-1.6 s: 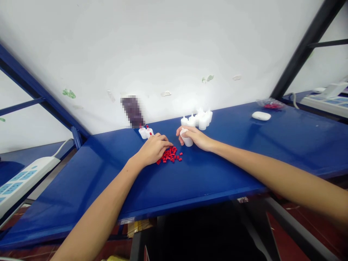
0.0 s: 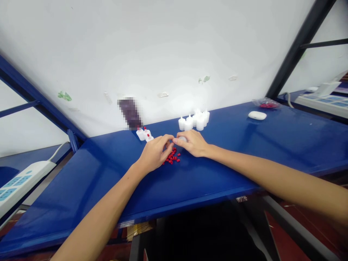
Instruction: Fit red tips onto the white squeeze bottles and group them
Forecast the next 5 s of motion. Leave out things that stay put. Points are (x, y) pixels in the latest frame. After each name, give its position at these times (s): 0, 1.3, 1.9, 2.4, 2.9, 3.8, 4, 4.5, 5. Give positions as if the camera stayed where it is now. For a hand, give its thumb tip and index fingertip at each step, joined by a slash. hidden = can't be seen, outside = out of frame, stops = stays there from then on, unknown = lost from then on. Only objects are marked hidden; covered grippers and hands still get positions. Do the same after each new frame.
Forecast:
white squeeze bottle: (182, 140) (175, 137) (146, 134) stops
white squeeze bottle: hidden hidden (183, 139) (187, 135) (191, 133) (180, 140) (180, 140) (181, 139) (154, 143)
red tip: hidden (168, 135) (142, 134) hidden hidden hidden hidden hidden hidden
red tip: hidden hidden hidden hidden hidden (173, 138) (174, 137) (162, 137) (151, 137)
left hand: (171, 145)/(174, 142) (169, 138)/(169, 136) (149, 134)/(148, 132) (151, 132)/(149, 128) (171, 146)/(174, 143) (172, 139)/(175, 135) (173, 139)/(176, 137) (174, 145)/(177, 143) (154, 139)/(152, 143)
right hand: (172, 140)/(180, 146) (173, 135)/(177, 143) (178, 129)/(180, 144) (185, 137)/(185, 140) (189, 135)/(187, 137) (179, 134)/(176, 141) (178, 135)/(178, 142) (172, 141)/(178, 147) (173, 136)/(177, 144)

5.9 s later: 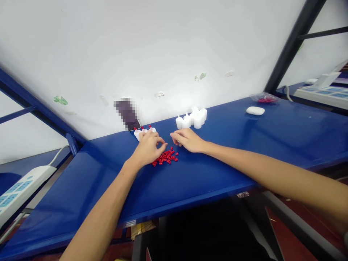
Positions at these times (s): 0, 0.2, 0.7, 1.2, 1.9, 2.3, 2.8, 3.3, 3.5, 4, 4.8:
white squeeze bottle: hidden hidden hidden hidden (174, 141) (175, 142) (177, 142) (138, 135) (138, 136) (139, 137) hidden
red tip: hidden hidden hidden hidden (169, 142) (161, 138) (150, 134) (139, 130) (140, 133) hidden hidden
left hand: (167, 144)/(164, 147) (174, 146)/(173, 150) (169, 142)/(169, 143) (168, 147)/(166, 148) (169, 144)/(170, 141) (170, 145)/(171, 143) (171, 147)/(177, 140) (141, 131)/(140, 127) (144, 133)/(142, 129) (145, 134)/(146, 132) (156, 143)/(153, 149)
right hand: (171, 134)/(176, 144) (171, 133)/(176, 143) (172, 132)/(178, 141) (176, 135)/(176, 141) (175, 141)/(176, 147) (174, 140)/(173, 143) (171, 144)/(169, 140) (176, 136)/(169, 131) (176, 137)/(169, 133) (176, 140)/(170, 138) (175, 146)/(168, 142)

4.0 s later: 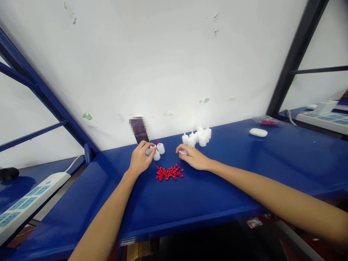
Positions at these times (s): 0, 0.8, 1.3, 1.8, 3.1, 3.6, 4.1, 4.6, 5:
white squeeze bottle: (183, 153) (183, 158) (182, 159) (182, 162) (180, 157) (148, 149) (149, 150) (150, 150) hidden
red tip: hidden hidden (177, 159) hidden hidden hidden (150, 144) (152, 145) hidden
left hand: (155, 148)/(156, 147) (164, 158)/(161, 163) (175, 162)/(175, 160) (175, 166)/(175, 166) (175, 160)/(175, 160) (149, 146)/(149, 149) (152, 148)/(152, 147) (153, 149)/(153, 149) (156, 150)/(157, 151)
right hand: (182, 156)/(177, 154) (182, 162)/(176, 157) (182, 164)/(175, 158) (177, 164)/(177, 164) (177, 160)/(173, 157) (189, 146)/(180, 143) (191, 135)/(189, 127) (187, 139)/(183, 134) (188, 138)/(185, 133)

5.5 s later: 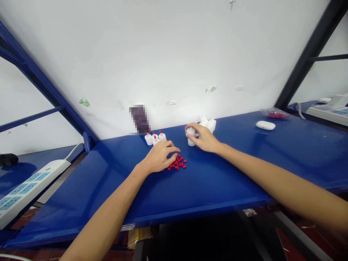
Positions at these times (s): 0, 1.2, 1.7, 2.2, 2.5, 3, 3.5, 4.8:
white squeeze bottle: (191, 134) (188, 140) (185, 145) (189, 139) (190, 141) (186, 145) (186, 146) (160, 143)
left hand: (177, 154)/(180, 152) (178, 145)/(180, 144) (178, 145)/(178, 144) (177, 146)/(178, 144) (176, 145)/(177, 144) (175, 147)/(177, 144) (179, 149)/(180, 147) (163, 145)/(161, 141)
right hand: (188, 136)/(185, 130) (185, 146)/(184, 142) (180, 149)/(182, 152) (182, 141)/(184, 140) (182, 145)/(184, 144) (179, 148)/(178, 144) (179, 150)/(180, 148) (197, 138)/(192, 137)

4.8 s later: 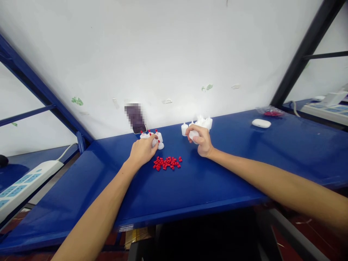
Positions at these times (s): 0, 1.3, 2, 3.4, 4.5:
white squeeze bottle: (194, 135) (182, 141) (181, 144) (181, 146) hidden
left hand: (158, 144)/(157, 140) (181, 158)/(183, 158) (174, 143)/(174, 141) (176, 149)/(178, 148) (171, 149)/(171, 150)
right hand: (192, 137)/(187, 136) (182, 137)/(181, 144) (180, 140)/(179, 147) (174, 147)/(178, 150) (175, 139)/(182, 148)

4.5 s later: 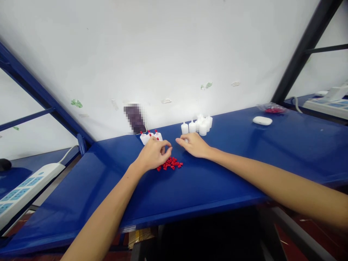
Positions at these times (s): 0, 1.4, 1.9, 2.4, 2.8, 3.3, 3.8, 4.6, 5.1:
white squeeze bottle: hidden (182, 147) (184, 148) (184, 148) (184, 149) (149, 139) (153, 140) hidden hidden
white squeeze bottle: hidden hidden hidden hidden hidden (183, 137) (183, 137) (181, 146) (190, 143)
red tip: hidden (175, 146) (176, 148) (176, 149) (164, 142) (150, 134) hidden hidden hidden
left hand: (171, 149)/(171, 150) (176, 149)/(175, 149) (177, 150)/(176, 149) (177, 153)/(178, 153) (177, 155)/(180, 152) (153, 135)/(154, 133) (159, 137)/(159, 133) (174, 158)/(175, 159) (177, 147)/(179, 145)
right hand: (176, 139)/(183, 148) (180, 148)/(181, 152) (173, 148)/(179, 154) (174, 150)/(185, 154) (176, 152)/(180, 155) (183, 138)/(180, 137) (180, 139)/(178, 139) (178, 149)/(179, 153) (187, 149)/(187, 147)

